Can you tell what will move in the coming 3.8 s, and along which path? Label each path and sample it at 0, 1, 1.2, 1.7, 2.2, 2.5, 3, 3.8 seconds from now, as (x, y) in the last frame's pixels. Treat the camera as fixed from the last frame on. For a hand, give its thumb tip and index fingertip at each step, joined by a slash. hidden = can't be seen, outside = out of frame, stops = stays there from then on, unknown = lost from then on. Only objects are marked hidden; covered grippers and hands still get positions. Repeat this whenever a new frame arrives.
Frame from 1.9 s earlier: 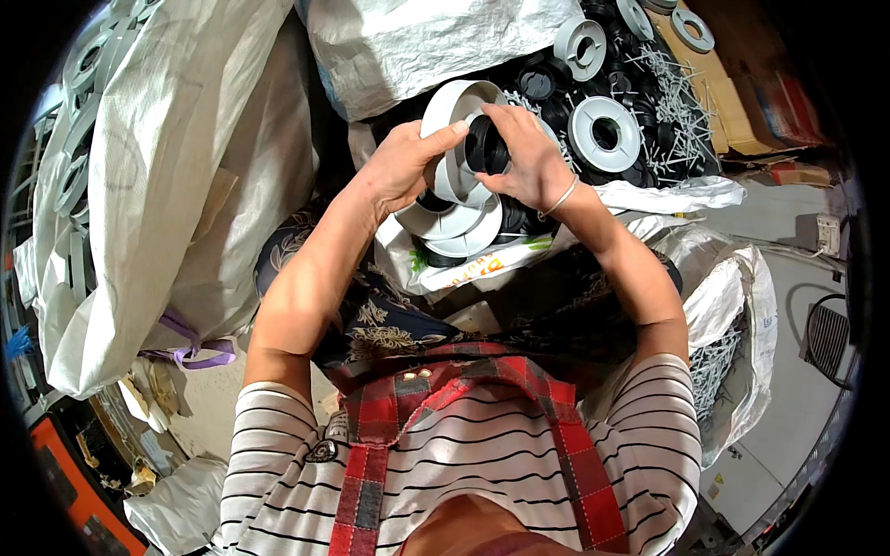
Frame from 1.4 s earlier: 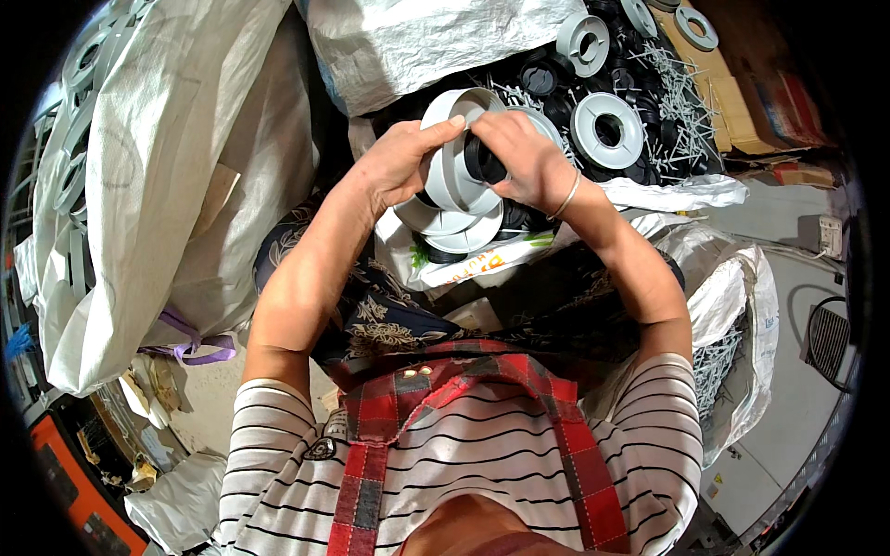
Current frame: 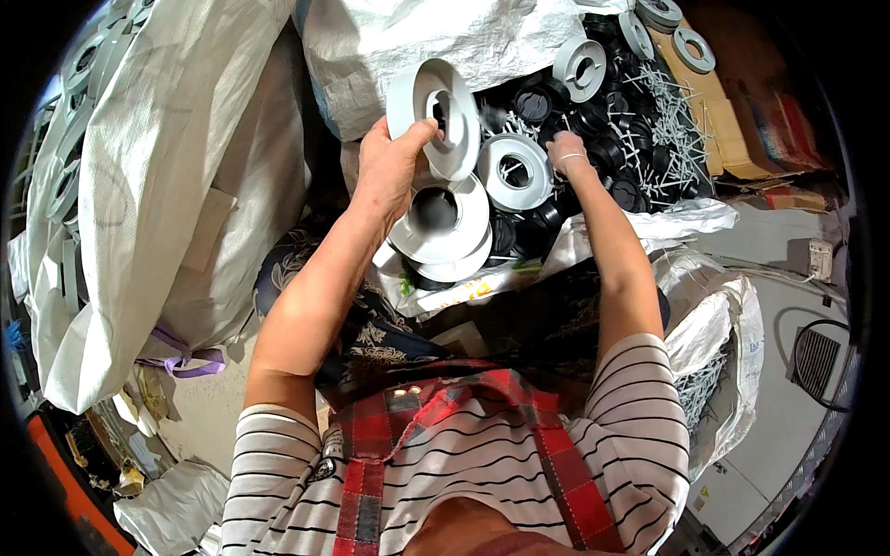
gray plastic ring: (434, 118) (466, 161) (469, 149) (469, 149) (462, 143) (450, 177) (472, 195) (472, 195)
black plastic cap: hidden (494, 168) (497, 158) (499, 157) (489, 152) (446, 172) (458, 203) (458, 203)
gray plastic ring: (515, 171) (515, 171) (515, 171) (515, 171) (515, 171) (512, 173) (452, 129) (455, 109)
left hand: (431, 120)/(433, 115) (462, 155)/(476, 156) (467, 164)/(475, 155) (469, 174)/(476, 155) (468, 171)/(470, 158) (460, 234)/(448, 166) (436, 117)/(450, 121) (460, 103)/(467, 104)
right hand: (545, 141)/(555, 142) (495, 197)/(495, 133) (493, 190)/(501, 124) (490, 180)/(506, 126) (488, 176)/(504, 169) (509, 188)/(524, 157) (498, 167)/(492, 126) (551, 105)/(555, 100)

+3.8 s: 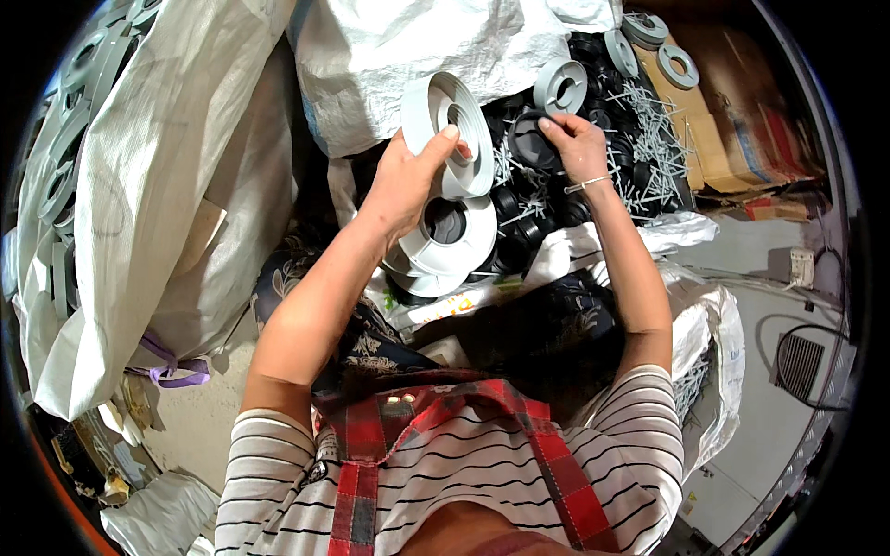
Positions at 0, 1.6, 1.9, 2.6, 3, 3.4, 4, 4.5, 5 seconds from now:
gray plastic ring: (448, 135) (463, 185) (473, 161) (505, 185) stops
black plastic cap: (535, 140) (469, 167) (474, 167) (487, 166) hidden hidden hidden hidden hidden
gray plastic ring: (560, 89) (557, 90) (549, 90) (422, 116) (489, 146) (489, 168) (510, 160) (488, 182) (488, 188)
black plastic cap: hidden hidden hidden hidden (521, 135) (515, 172) (527, 168) (509, 191) (505, 198)
left hand: (452, 127)/(458, 126) (490, 226)/(485, 182) (497, 179)/(468, 143) (425, 112)/(421, 111) (470, 122)/(491, 129) (481, 149)/(489, 157) (504, 165)/(503, 170) (479, 154)/(475, 174) (474, 176)/(483, 176)
right hand: (539, 128)/(544, 123) (532, 97)/(560, 93) (598, 81)/(568, 77) (511, 101)/(524, 107) (536, 116)/(537, 105) (516, 202)/(521, 137) (518, 192)/(535, 138) (524, 216)/(513, 167) (518, 223)/(506, 169)

